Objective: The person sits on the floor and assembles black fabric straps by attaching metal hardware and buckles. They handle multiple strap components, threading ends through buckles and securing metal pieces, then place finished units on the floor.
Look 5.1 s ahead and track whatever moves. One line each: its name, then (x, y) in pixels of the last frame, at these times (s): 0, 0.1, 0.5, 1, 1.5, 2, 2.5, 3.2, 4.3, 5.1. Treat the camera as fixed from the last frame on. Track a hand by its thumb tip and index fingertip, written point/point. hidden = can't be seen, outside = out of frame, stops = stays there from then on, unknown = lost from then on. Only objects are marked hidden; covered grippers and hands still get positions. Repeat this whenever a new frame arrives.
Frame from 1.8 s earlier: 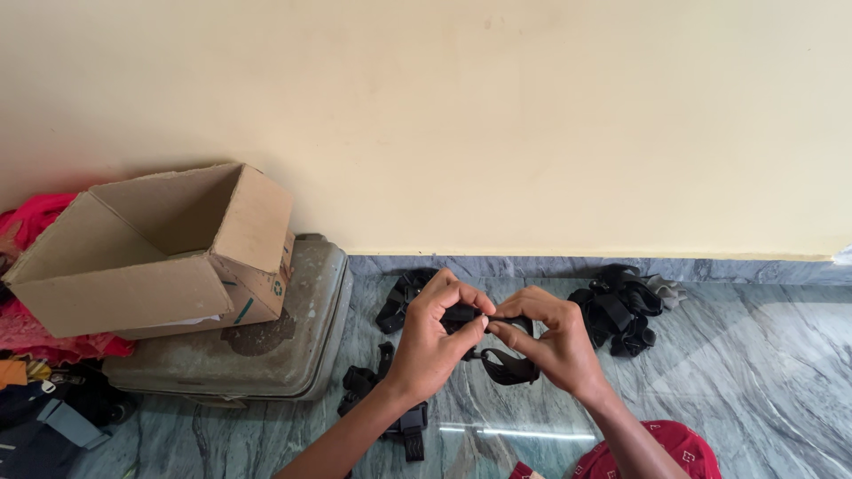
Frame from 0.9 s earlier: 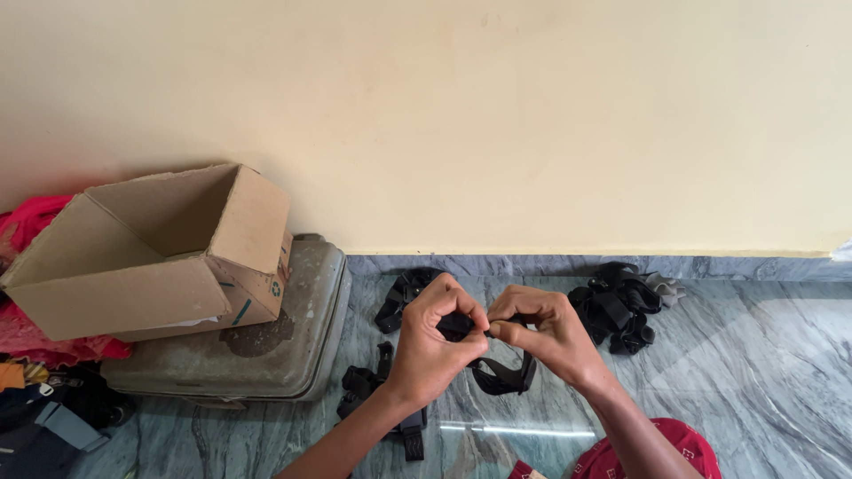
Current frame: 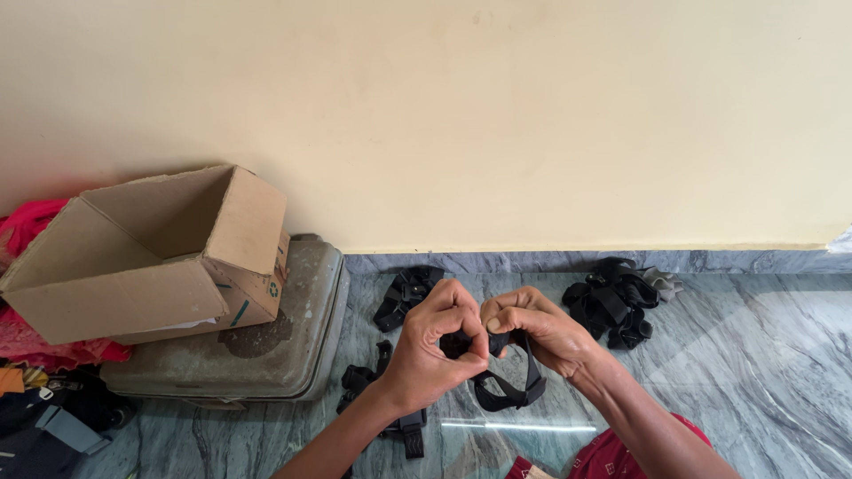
black head strap with camera mount: (495, 357) (495, 357) (492, 347) (493, 349) (495, 354) (487, 347) (484, 340) (492, 335) (491, 331) (469, 305)
left hand: (483, 354)/(473, 355) (483, 351)/(473, 351) (475, 343)/(469, 332) (480, 353)/(468, 346) (484, 359)/(469, 353) (477, 339)/(459, 335) (484, 334)/(468, 335) (480, 321)/(479, 309) (469, 300)/(488, 300) (461, 295)/(472, 310)
right hand: (494, 324)/(490, 338) (494, 325)/(488, 338) (500, 330)/(489, 324) (498, 330)/(492, 333) (493, 337)/(495, 345) (502, 335)/(498, 329) (496, 332)/(498, 325) (507, 309)/(502, 307) (507, 319)/(502, 305) (485, 286)/(483, 294)

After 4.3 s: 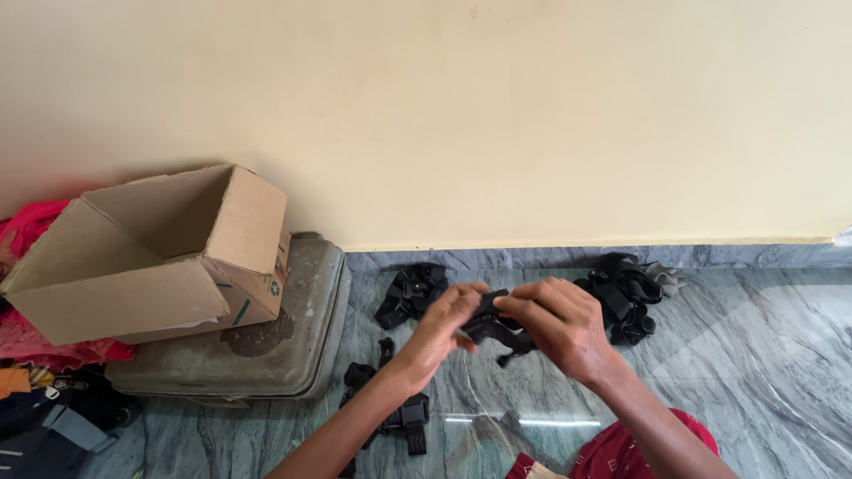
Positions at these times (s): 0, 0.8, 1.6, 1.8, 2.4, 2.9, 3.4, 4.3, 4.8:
black head strap with camera mount: (493, 326) (470, 301) (486, 289) (486, 280) (487, 283) (482, 320) (481, 319) (461, 281) (443, 274)
black head strap with camera mount: (612, 298) (612, 298) (612, 298) (612, 298) (612, 298) (612, 298) (612, 298) (612, 298) (629, 257)
left hand: (470, 295)/(489, 295) (462, 290)/(473, 305) (416, 269)/(426, 259) (433, 281)/(443, 286) (444, 277)/(441, 280) (484, 301)/(476, 273) (466, 304)/(469, 302) (455, 253)/(439, 259) (488, 339)/(477, 325)
right hand: (509, 314)/(503, 299) (486, 281)/(484, 289) (558, 264)/(501, 242) (533, 244)/(480, 222) (540, 287)/(535, 263) (501, 299)/(496, 278) (507, 285)/(512, 273) (558, 347)/(556, 349) (563, 306)/(570, 305)

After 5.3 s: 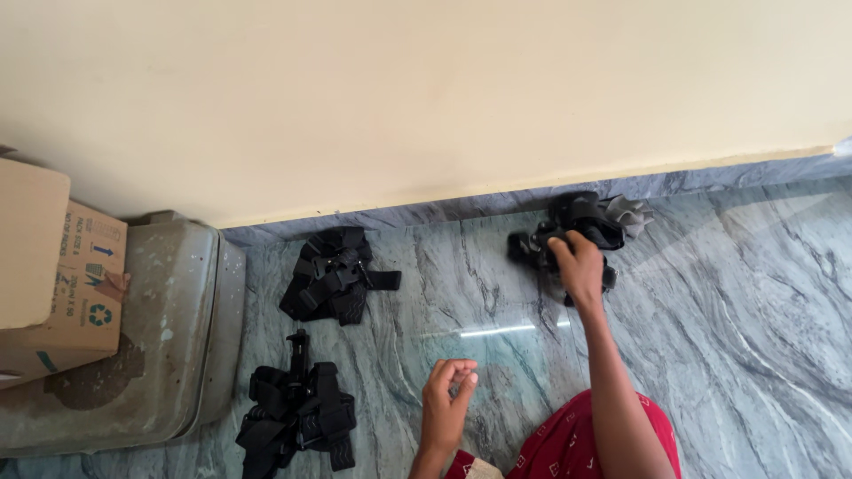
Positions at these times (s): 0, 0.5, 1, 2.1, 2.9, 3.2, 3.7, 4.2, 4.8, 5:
black head strap with camera mount: (549, 253) hidden (371, 469) outside (426, 430) (408, 455) (453, 477) (461, 476) (462, 477) (461, 462)
left hand: (473, 377)/(473, 368) (499, 320)/(460, 286) (392, 277)/(396, 292) (382, 290)/(389, 270) (418, 335)/(408, 303) (400, 330)/(406, 306) (427, 342)/(419, 323) (432, 350)/(431, 323) (436, 349)/(426, 326) (428, 340)/(414, 331)
right hand: (551, 239)/(555, 249) (542, 280)/(482, 255) (457, 340)/(434, 294) (449, 350)/(443, 330) (447, 297)/(435, 286) (467, 288)/(459, 286) (448, 331)/(453, 312) (453, 326)/(476, 325) (451, 344)/(465, 323) (447, 349)/(457, 321)

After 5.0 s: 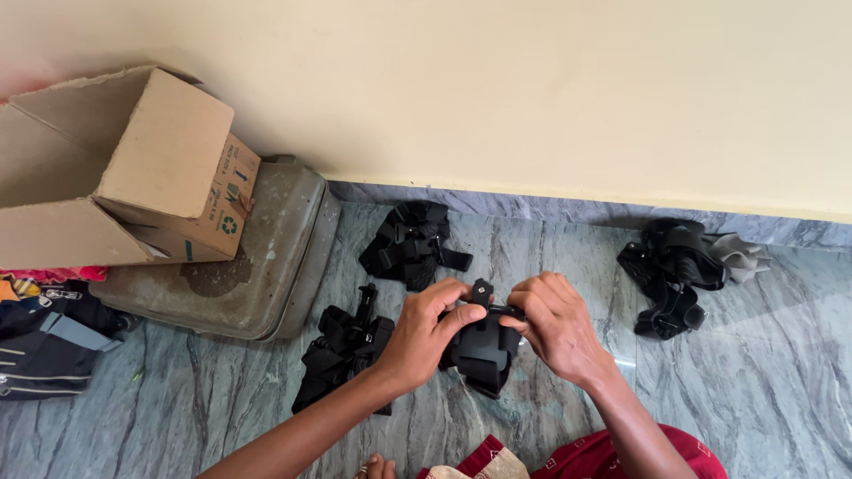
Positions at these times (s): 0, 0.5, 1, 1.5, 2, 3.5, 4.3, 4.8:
black head strap with camera mount: (482, 339) (487, 340) (483, 336) (538, 290) (479, 301) (476, 337) (474, 349) (508, 275)
left hand: (483, 310)/(472, 301) (491, 317)/(486, 296) (475, 296)/(471, 275) (479, 349)/(488, 323) (461, 294)/(465, 272) (480, 313)/(483, 299) (474, 312)/(476, 307) (421, 415)/(426, 354)
right hand: (499, 324)/(513, 302) (511, 301)/(529, 312) (499, 325)/(486, 300) (587, 246)/(554, 256) (499, 282)/(503, 266) (500, 321)/(493, 303) (499, 324)/(503, 332) (524, 254)/(523, 262)

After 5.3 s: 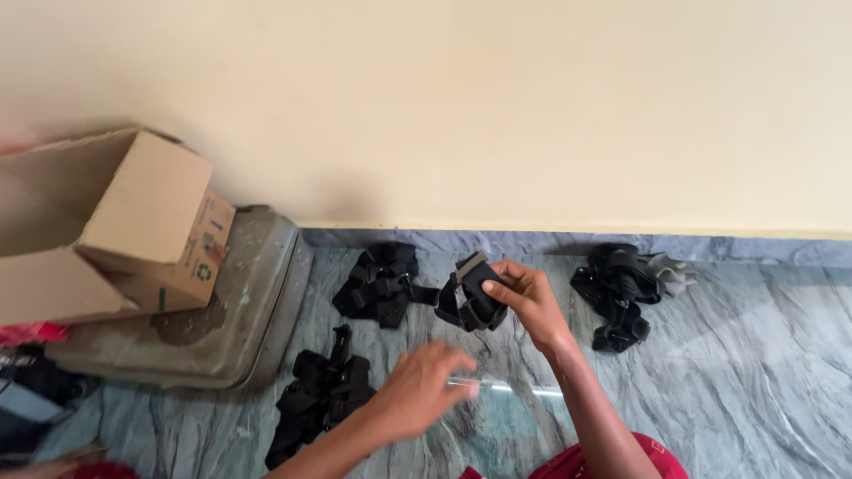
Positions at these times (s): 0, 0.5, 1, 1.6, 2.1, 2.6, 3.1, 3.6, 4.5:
black head strap with camera mount: (471, 293) (477, 300) (497, 296) (480, 286) (480, 291) (460, 286) (420, 258) (455, 301) (481, 311)
left hand: (474, 394)/(468, 367) (469, 309)/(459, 306) (478, 289)/(487, 295) (479, 286)/(478, 272) (483, 284)/(480, 271) (472, 283)/(465, 273) (425, 248)/(422, 248) (453, 286)/(450, 275) (480, 308)/(478, 301)
right hand: (486, 287)/(481, 281) (497, 291)/(490, 295) (514, 279)/(509, 290) (496, 303)/(503, 261) (501, 292)/(524, 297) (480, 310)/(495, 310) (462, 331)/(451, 323) (477, 303)/(487, 285) (519, 282)/(516, 293)

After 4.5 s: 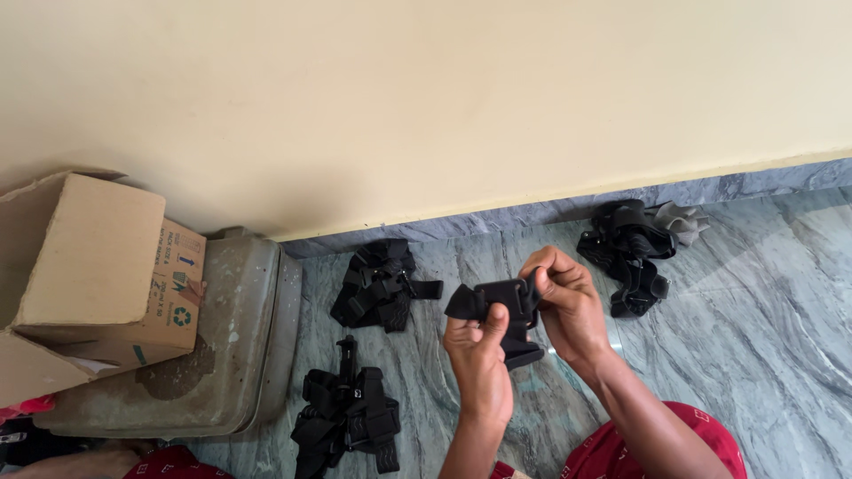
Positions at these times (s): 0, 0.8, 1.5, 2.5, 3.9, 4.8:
black head strap with camera mount: (499, 309) (484, 324) (486, 330) (493, 319) (462, 309) (469, 285)
left hand: (498, 305)/(493, 297) (483, 317)/(479, 312) (476, 329)/(487, 330) (475, 328)/(490, 331) (426, 302)/(437, 295) (438, 325)/(443, 321)
right hand: (537, 270)/(535, 282) (508, 288)/(513, 309) (536, 235)/(525, 239) (506, 290)/(504, 301) (497, 326)/(499, 326) (491, 292)/(490, 258)

